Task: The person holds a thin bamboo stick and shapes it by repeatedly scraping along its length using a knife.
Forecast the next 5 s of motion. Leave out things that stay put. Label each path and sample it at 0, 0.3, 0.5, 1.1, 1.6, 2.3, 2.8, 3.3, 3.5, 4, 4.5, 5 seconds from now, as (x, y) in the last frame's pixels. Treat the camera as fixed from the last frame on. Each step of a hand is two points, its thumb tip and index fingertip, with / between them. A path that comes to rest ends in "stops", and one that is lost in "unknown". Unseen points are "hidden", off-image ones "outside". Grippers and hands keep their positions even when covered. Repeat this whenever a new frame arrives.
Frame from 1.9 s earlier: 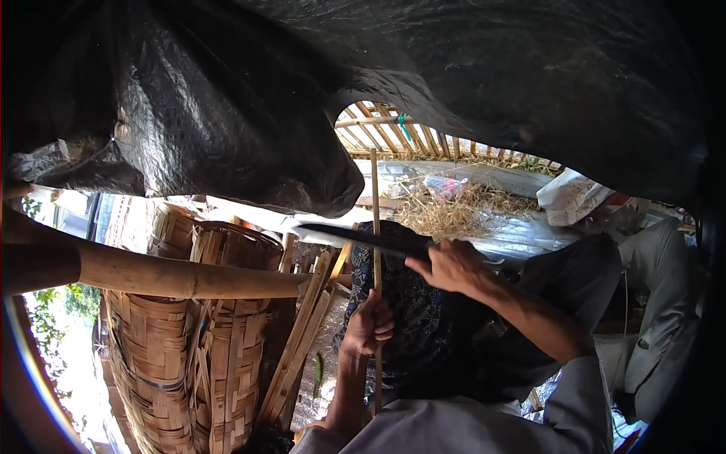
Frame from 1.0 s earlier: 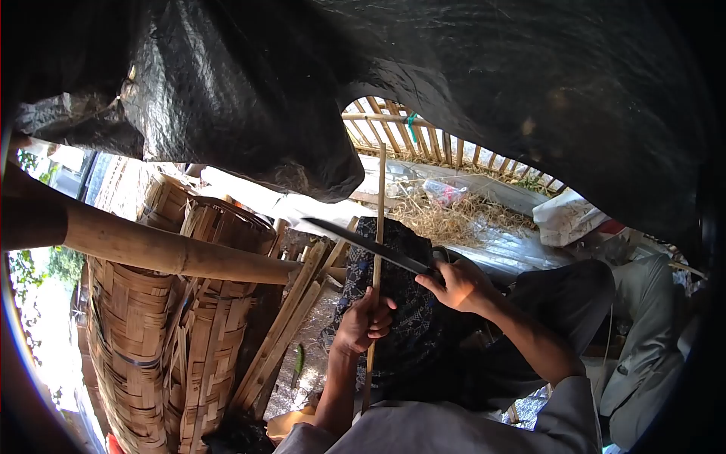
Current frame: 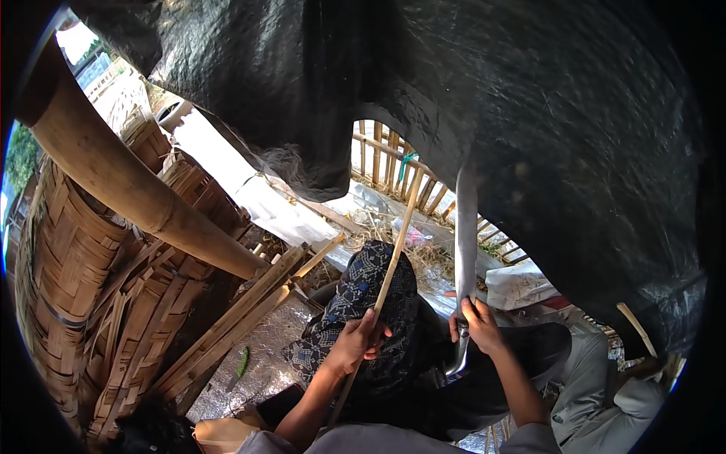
long dark knife: (465, 272) (409, 267) (405, 261) (397, 276) (404, 270) (391, 279) (402, 269) (401, 278) (399, 288) (405, 271) (405, 266) (398, 287)
left hand: (370, 307)/(386, 335) (372, 307)/(386, 334) (372, 306)/(385, 332) (373, 306)/(383, 333) (374, 305)/(382, 331) (371, 304)/(374, 329) (374, 302)/(372, 328) (378, 300)/(378, 326) (378, 303)/(378, 329) (383, 299)/(384, 323) (386, 297)/(389, 321) (392, 297)/(393, 318)
right hand: (463, 300)/(447, 296) (449, 286)/(456, 296) (438, 280)/(444, 283) (423, 311)/(423, 286) (428, 294)/(427, 314) (418, 306)/(434, 292) (421, 297)/(435, 289) (425, 293)/(437, 286) (425, 301)/(435, 296) (427, 292)/(439, 290) (430, 284)/(437, 278) (429, 296)/(434, 288)

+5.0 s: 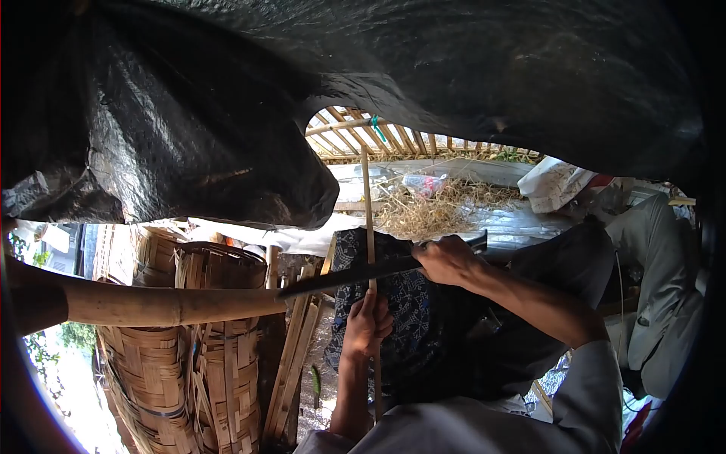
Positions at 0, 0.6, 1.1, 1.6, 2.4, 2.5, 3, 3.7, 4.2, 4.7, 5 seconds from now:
thin bamboo stick: (372, 279) (376, 277) (379, 282) (378, 278) (372, 269) (373, 269) (374, 282) (368, 290) (369, 286) (356, 273) (366, 257)
long dark knife: (383, 269) (385, 263) (398, 221) (398, 221) (378, 280) (378, 283) (366, 281) (348, 279) (345, 273) (348, 263) (350, 283)
left hand: (370, 288)/(378, 308) (374, 288)/(383, 305) (377, 290)/(387, 307) (378, 289)/(385, 309) (370, 303)/(375, 319) (370, 304)/(374, 323) (371, 303)/(378, 317) (367, 318)/(390, 318) (367, 369)/(386, 369) (363, 309)/(376, 310) (370, 287)/(373, 287)
right hand: (421, 262)/(424, 251) (423, 261)/(426, 256) (437, 230)/(436, 226) (432, 231)/(436, 230) (401, 289)/(423, 267) (398, 288)/(422, 267) (398, 298)/(411, 280) (373, 290)/(400, 290) (373, 283)/(399, 288) (381, 282)/(379, 275) (377, 289)/(405, 289)

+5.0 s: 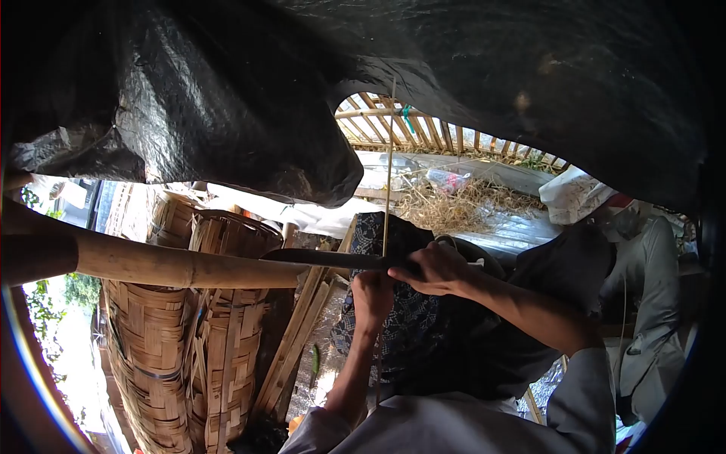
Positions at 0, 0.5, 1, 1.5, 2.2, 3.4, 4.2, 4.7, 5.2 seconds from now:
thin bamboo stick: (386, 239) (391, 242) (390, 243) (404, 251) (388, 245) (387, 252) stops
long dark knife: (368, 262) (372, 260) (377, 265) (419, 174) (380, 253) (382, 223) (385, 237) (380, 242) (402, 191)
left hand: (386, 269)/(389, 270) (388, 274)/(396, 268) (389, 271)/(395, 264) (403, 287)/(405, 286) (384, 281)/(393, 294) (381, 315)/(388, 331) (380, 321)/(386, 337) (376, 327)/(382, 346) (376, 335)/(380, 356)
right hand: (394, 271)/(420, 276) (389, 274)/(421, 274) (388, 275)/(425, 262) (417, 182)/(446, 200) (391, 265)/(426, 253) (398, 238)/(428, 258) (396, 246)/(434, 240) (392, 256)/(425, 254) (415, 204)/(446, 228)

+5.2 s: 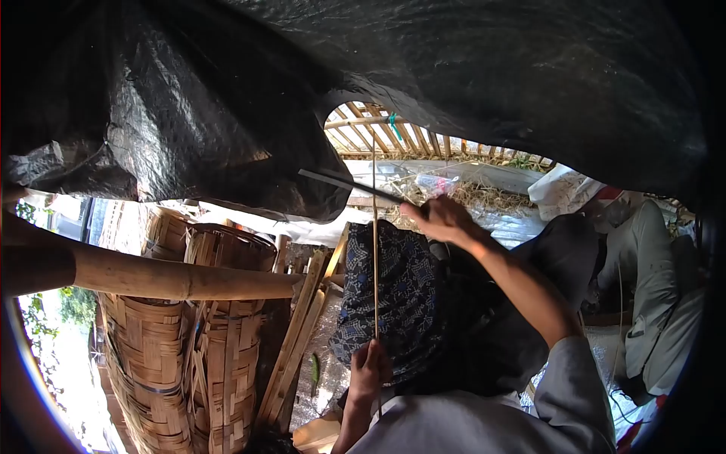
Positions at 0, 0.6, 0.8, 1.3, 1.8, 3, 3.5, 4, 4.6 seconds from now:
thin bamboo stick: (375, 261) (380, 254) (382, 255) (382, 254) (380, 252) (384, 256) (392, 266) (389, 264) (384, 261)
long dark knife: (391, 197) (381, 294) (380, 302) (383, 286) (377, 308) (384, 279) (411, 197) (381, 328) (390, 292)
left hand: (373, 339)/(379, 360) (378, 326)/(381, 340) (380, 318)/(386, 328) (380, 317)/(393, 315) (382, 308)/(387, 318) (383, 315)/(393, 316) (386, 333)/(395, 334) (393, 338)/(393, 331) (385, 318)/(393, 318)
right hand: (404, 210)/(436, 231) (397, 305)/(436, 283) (396, 313)/(433, 291) (396, 298)/(436, 280) (394, 317)/(427, 292) (400, 289)/(427, 272) (417, 207)/(445, 219) (398, 339)/(431, 312) (405, 305)/(439, 287)

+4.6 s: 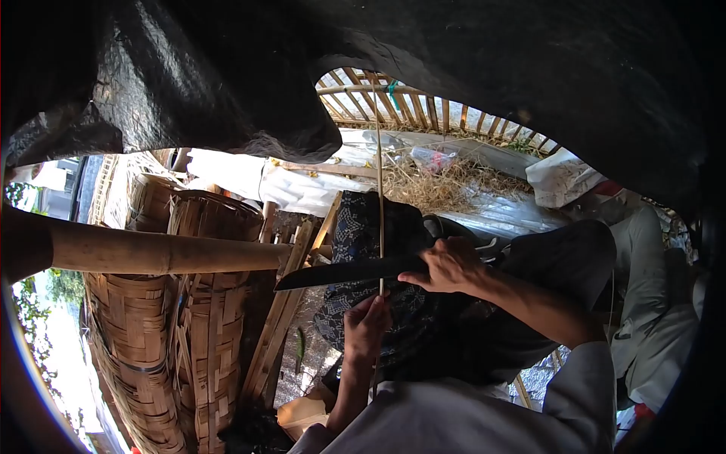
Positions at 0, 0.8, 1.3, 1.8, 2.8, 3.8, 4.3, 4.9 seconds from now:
long dark knife: (386, 268) (390, 282) (393, 253) (387, 242) (404, 206) (380, 288) (386, 237) (387, 271)
right hand: (402, 282)/(438, 265) (410, 291)/(448, 271) (411, 266)/(443, 249) (404, 266)/(427, 243) (414, 220)/(447, 225) (398, 298)/(434, 272) (399, 252)/(434, 238) (404, 280)/(441, 256)

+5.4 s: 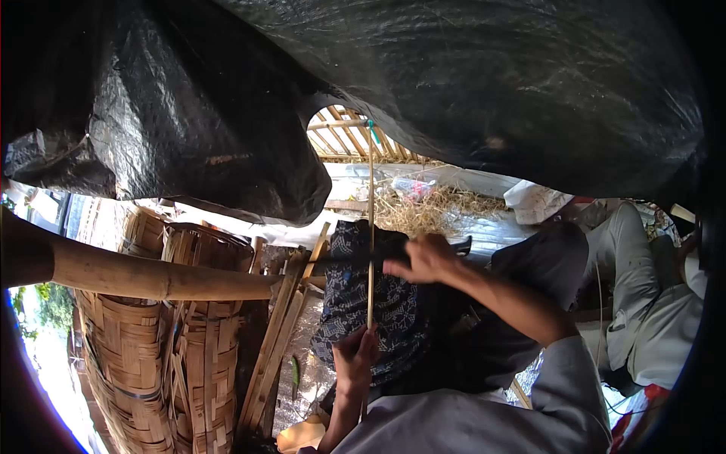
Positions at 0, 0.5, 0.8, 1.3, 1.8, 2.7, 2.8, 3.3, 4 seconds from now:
thin bamboo stick: (371, 266) (370, 265) (370, 263) (370, 268) (358, 264) (357, 271) (363, 271) (359, 275) (356, 267)
long dark knife: (377, 259) (383, 243) (373, 255) (400, 194) (438, 192) (411, 260) (396, 301) (360, 308) (386, 239)
left hand: (372, 328)/(378, 333) (371, 332)/(376, 346) (371, 329)/(379, 332) (368, 342)/(375, 346) (365, 334)/(371, 334) (360, 319)/(368, 306) (361, 313)/(372, 307) (358, 317)/(365, 323) (353, 315)/(365, 320)
right hand: (387, 272)/(416, 259) (389, 254)/(423, 250) (386, 267)/(417, 269) (408, 203)/(439, 221) (439, 192)/(453, 222) (430, 290)/(426, 297) (407, 316)/(414, 309) (376, 321)/(395, 298) (398, 257)/(429, 248)

